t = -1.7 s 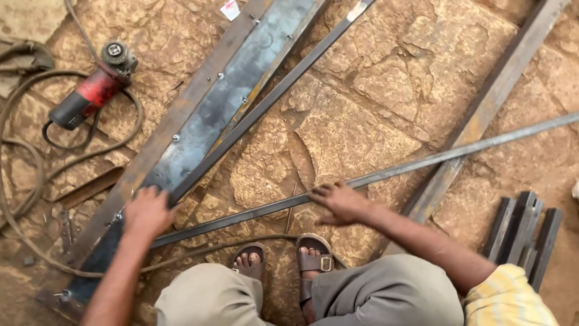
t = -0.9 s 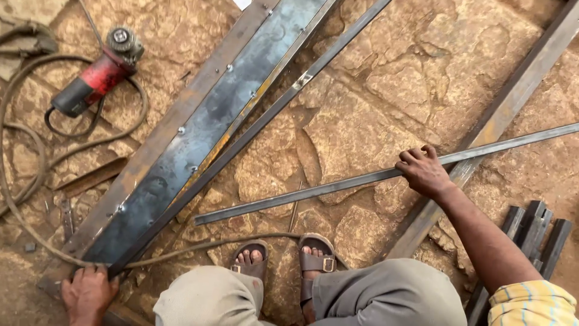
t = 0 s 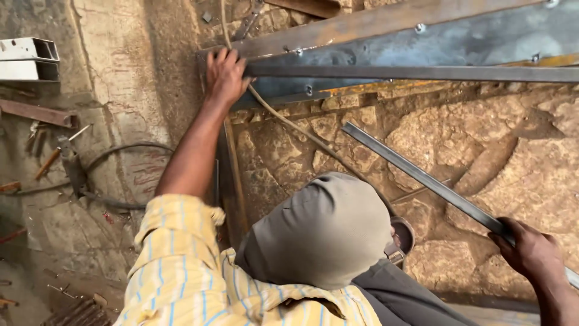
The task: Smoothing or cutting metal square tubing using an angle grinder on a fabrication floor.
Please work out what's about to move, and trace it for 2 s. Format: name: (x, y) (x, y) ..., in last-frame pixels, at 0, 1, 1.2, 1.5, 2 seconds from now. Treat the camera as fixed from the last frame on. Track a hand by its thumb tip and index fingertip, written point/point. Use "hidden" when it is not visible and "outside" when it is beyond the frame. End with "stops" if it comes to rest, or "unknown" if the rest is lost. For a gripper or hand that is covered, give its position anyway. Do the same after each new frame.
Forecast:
dark square steel tube with pale mark: (425, 73) (406, 47) (406, 47) (430, 68) (489, 67)
long grey square steel tube: (470, 210) (457, 190) (451, 183) (465, 213) (537, 252)
thick brown cable: (249, 88) (205, 117) (212, 119) (231, 162) (231, 162)
left hand: (252, 80)/(243, 60) (220, 122)/(202, 104) (225, 115)/(210, 108) (252, 85)/(234, 64) (295, 75)/(288, 55)
right hand: (491, 235)/(501, 219) (497, 231)/(509, 217) (497, 232)/(509, 220) (482, 236)/(488, 222) (496, 235)/(499, 225)

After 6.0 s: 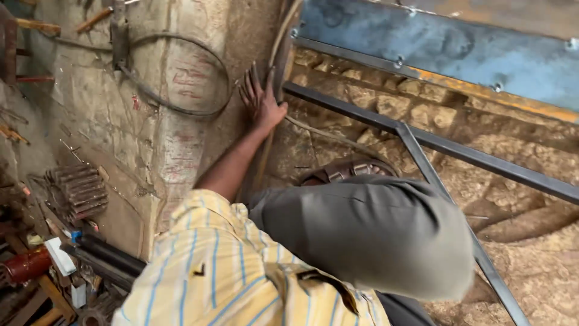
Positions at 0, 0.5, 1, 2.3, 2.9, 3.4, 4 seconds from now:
dark square steel tube with pale mark: (443, 145) (443, 145) outside outside outside outside outside
thick brown cable: (271, 81) (264, 78) (315, 36) (337, 55) (340, 44) (335, 47) (327, 92)
left hand: (286, 106)/(270, 70) (283, 107)/(269, 76) (334, 96)/(318, 76) (340, 98)/(322, 77) (339, 97)/(324, 74) (340, 99)/(322, 74) (335, 125)/(320, 125)

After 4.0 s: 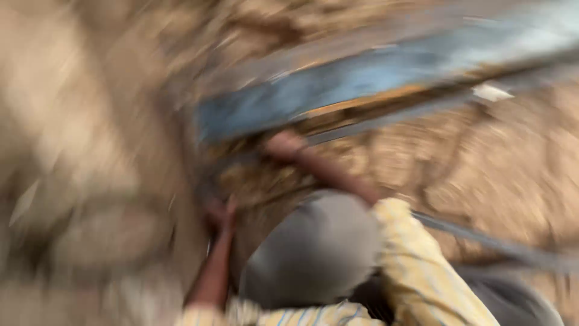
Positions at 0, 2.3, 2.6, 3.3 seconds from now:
dark square steel tube with pale mark: (398, 117) (332, 129) stops
left hand: (233, 194)/(218, 201) (422, 168)/(470, 115) (384, 214)/(432, 178) outside

